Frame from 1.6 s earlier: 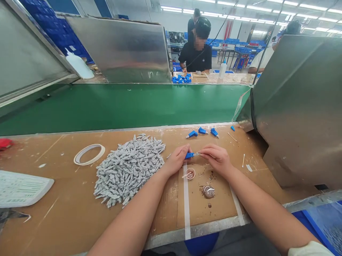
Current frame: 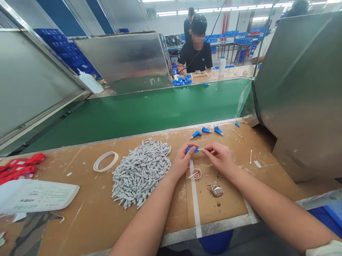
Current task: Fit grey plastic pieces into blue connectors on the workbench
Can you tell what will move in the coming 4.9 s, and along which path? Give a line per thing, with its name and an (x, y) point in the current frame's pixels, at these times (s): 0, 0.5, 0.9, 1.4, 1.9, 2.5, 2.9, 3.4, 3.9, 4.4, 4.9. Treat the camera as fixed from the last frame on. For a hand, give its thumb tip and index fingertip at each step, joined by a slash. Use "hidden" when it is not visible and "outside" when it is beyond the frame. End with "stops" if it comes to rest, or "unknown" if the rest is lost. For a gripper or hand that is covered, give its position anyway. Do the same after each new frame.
blue connector: (192, 150) (192, 150) (195, 155) (196, 157) (193, 152) (198, 153) (198, 155) (186, 157) (188, 157) (191, 160) (192, 158)
grey plastic piece: (201, 149) (202, 150) (202, 154) (200, 157) (205, 152) (206, 151) (206, 151) (207, 150) (202, 156) (198, 160) (198, 158)
left hand: (195, 147)/(197, 147) (196, 147)/(197, 147) (198, 149)/(193, 158) (199, 150)/(192, 160) (192, 146)/(191, 155) (197, 150)/(197, 157) (198, 151)/(196, 158) (186, 144)/(185, 156) (189, 149)/(188, 157) (191, 148)/(190, 161) (191, 146)/(189, 161)
right hand: (203, 150)/(203, 153) (203, 151)/(202, 154) (203, 155)/(207, 159) (200, 159)/(206, 161) (208, 152)/(215, 159) (204, 152)/(211, 160) (202, 153)/(208, 161) (213, 148)/(211, 157) (205, 158)/(202, 156) (206, 161)/(198, 157) (200, 160)/(201, 159)

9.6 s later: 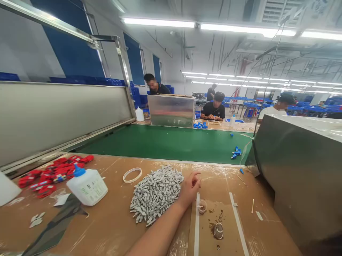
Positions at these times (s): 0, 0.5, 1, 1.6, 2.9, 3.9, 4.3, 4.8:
handful of blue connectors: hidden hidden (228, 187) (216, 177) stops
grey plastic piece: hidden hidden hidden hidden (220, 217) (216, 186) stops
left hand: (200, 179)/(201, 174) (201, 178)/(201, 173) (196, 174)/(198, 170) (179, 166)/(183, 164) (207, 178)/(206, 184) (211, 185)/(211, 189) stops

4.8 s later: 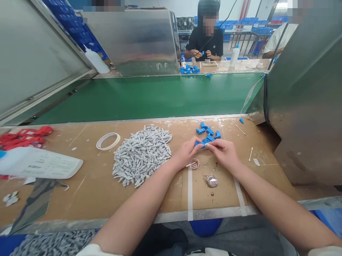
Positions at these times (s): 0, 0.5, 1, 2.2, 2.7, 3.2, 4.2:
blue connector: (199, 144) (197, 145) (199, 143) (188, 131) stops
grey plastic piece: (206, 145) (204, 146) (205, 144) (193, 128) hidden hidden (193, 128)
blue connector: hidden hidden hidden (206, 140) (132, 128) (165, 128) (190, 140)
left hand: (203, 144)/(201, 146) (201, 147)/(200, 148) (201, 146)/(200, 147) (191, 134)/(187, 128) (133, 118)/(145, 120) (172, 128)/(173, 123) (198, 144)/(200, 139)
right hand: (207, 145)/(207, 149) (206, 146)/(210, 153) (205, 145)/(211, 153) (207, 145)/(205, 142) (174, 144)/(171, 145) (179, 148)/(181, 149) (218, 179)/(212, 180)

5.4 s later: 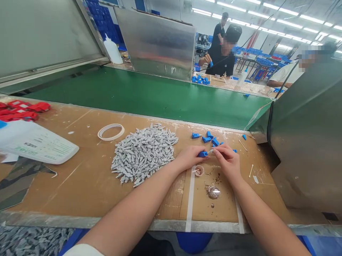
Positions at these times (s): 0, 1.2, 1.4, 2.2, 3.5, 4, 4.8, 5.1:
blue connector: (203, 154) (203, 155) (203, 154) (202, 153) (197, 141) stops
grey plastic piece: (212, 150) (212, 155) (211, 154) (208, 153) (202, 141) stops
blue connector: hidden hidden hidden hidden (177, 128) (189, 137) (205, 152) (205, 154)
grey plastic piece: hidden hidden hidden hidden hidden (195, 146) (217, 190) (218, 190)
left hand: (210, 158)/(203, 158) (208, 160)/(206, 157) (207, 159)/(207, 157) (202, 157)/(199, 155) (180, 129)/(178, 126) (194, 138)/(192, 136) (208, 158)/(211, 153) (209, 161)/(210, 156)
right hand: (214, 151)/(211, 151) (214, 155)/(210, 157) (213, 155)/(209, 157) (212, 148)/(208, 147) (179, 160)/(177, 162) (195, 153)/(195, 151) (224, 192)/(216, 192) (224, 193)/(216, 192)

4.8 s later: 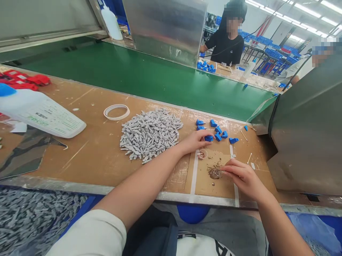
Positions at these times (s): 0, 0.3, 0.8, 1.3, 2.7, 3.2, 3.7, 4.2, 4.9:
blue connector: (209, 138) (209, 140) (208, 138) (209, 140) (208, 139) (206, 140) (205, 140) (203, 135) hidden
grey plastic piece: (219, 170) (220, 170) (224, 135) (216, 137) (216, 139) (213, 140) (211, 140) (207, 134) hidden
left hand: (212, 143)/(215, 139) (212, 146)/(213, 141) (212, 144)/(214, 140) (212, 144)/(211, 141) (213, 132)/(208, 140) (210, 127)/(206, 141) (206, 132)/(206, 138) (201, 132)/(198, 138) (171, 98)/(175, 100)
right hand: (226, 172)/(218, 172) (225, 172)/(218, 172) (227, 137)/(223, 136) (219, 138)/(216, 137) (219, 139)/(215, 139) (217, 143)/(211, 141) (214, 142)/(209, 143) (212, 131)/(211, 130) (182, 127)/(180, 124)

